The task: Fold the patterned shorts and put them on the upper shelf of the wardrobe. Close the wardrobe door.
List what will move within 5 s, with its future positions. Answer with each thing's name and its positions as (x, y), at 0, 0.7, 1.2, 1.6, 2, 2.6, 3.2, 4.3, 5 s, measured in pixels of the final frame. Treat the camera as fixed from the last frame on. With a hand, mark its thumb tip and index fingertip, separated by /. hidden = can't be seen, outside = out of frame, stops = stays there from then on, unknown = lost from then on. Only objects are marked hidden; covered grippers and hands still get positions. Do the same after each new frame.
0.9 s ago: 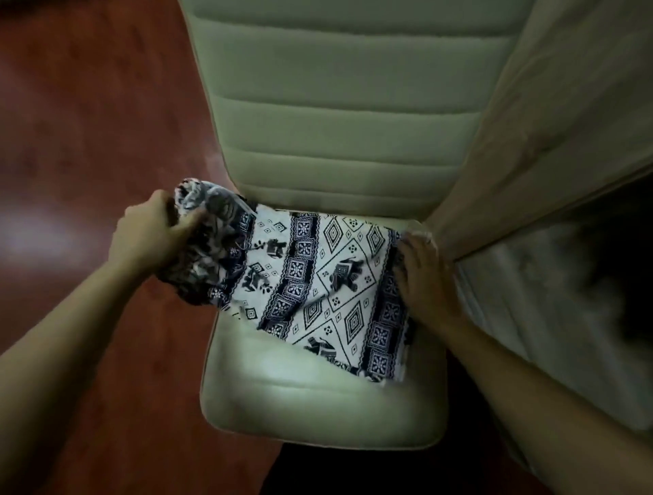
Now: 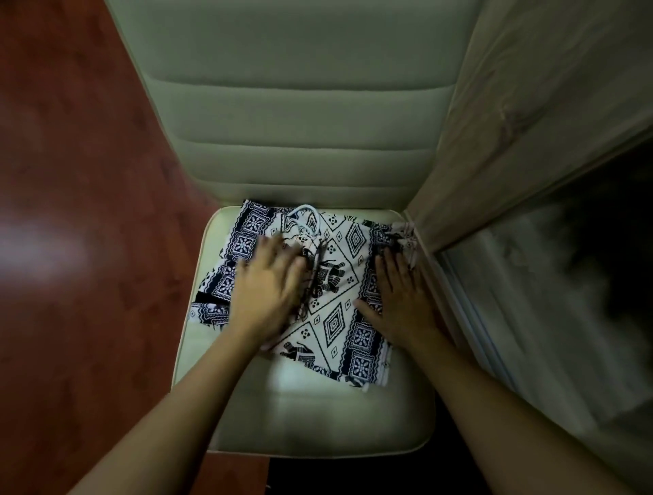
black and white patterned shorts: (311, 291) (302, 285) (308, 296) (309, 299) (309, 307) hidden hidden hidden hidden
left hand: (293, 257)/(279, 232) (296, 295)/(310, 279) (255, 280)/(234, 272) (236, 269)/(214, 264) (257, 310)/(250, 301) unknown
right hand: (356, 297)/(383, 252) (401, 288)/(352, 305) (354, 299)/(354, 306) (371, 303)/(386, 313) (345, 328)/(366, 319) unknown

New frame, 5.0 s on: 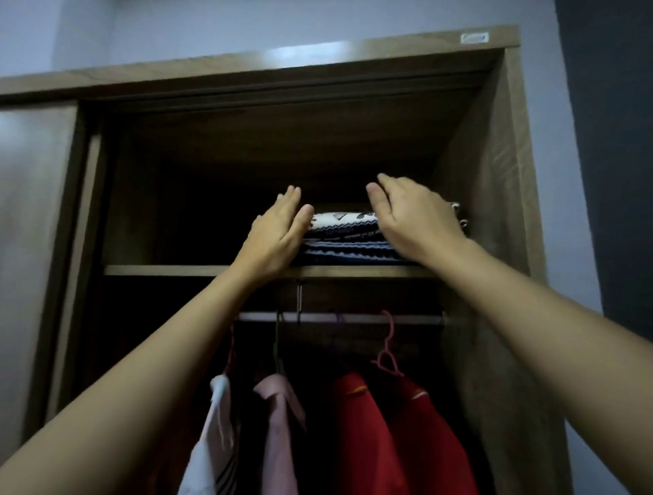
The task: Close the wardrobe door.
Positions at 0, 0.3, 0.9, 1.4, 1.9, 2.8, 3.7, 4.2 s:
wooden sliding wardrobe door: (31, 276) (31, 276) outside outside outside outside outside outside
left hand: (303, 209)/(291, 187) (173, 346)/(173, 302) outside outside outside outside outside outside
right hand: (364, 186)/(369, 183) (187, 367)/(180, 372) outside outside outside outside outside outside

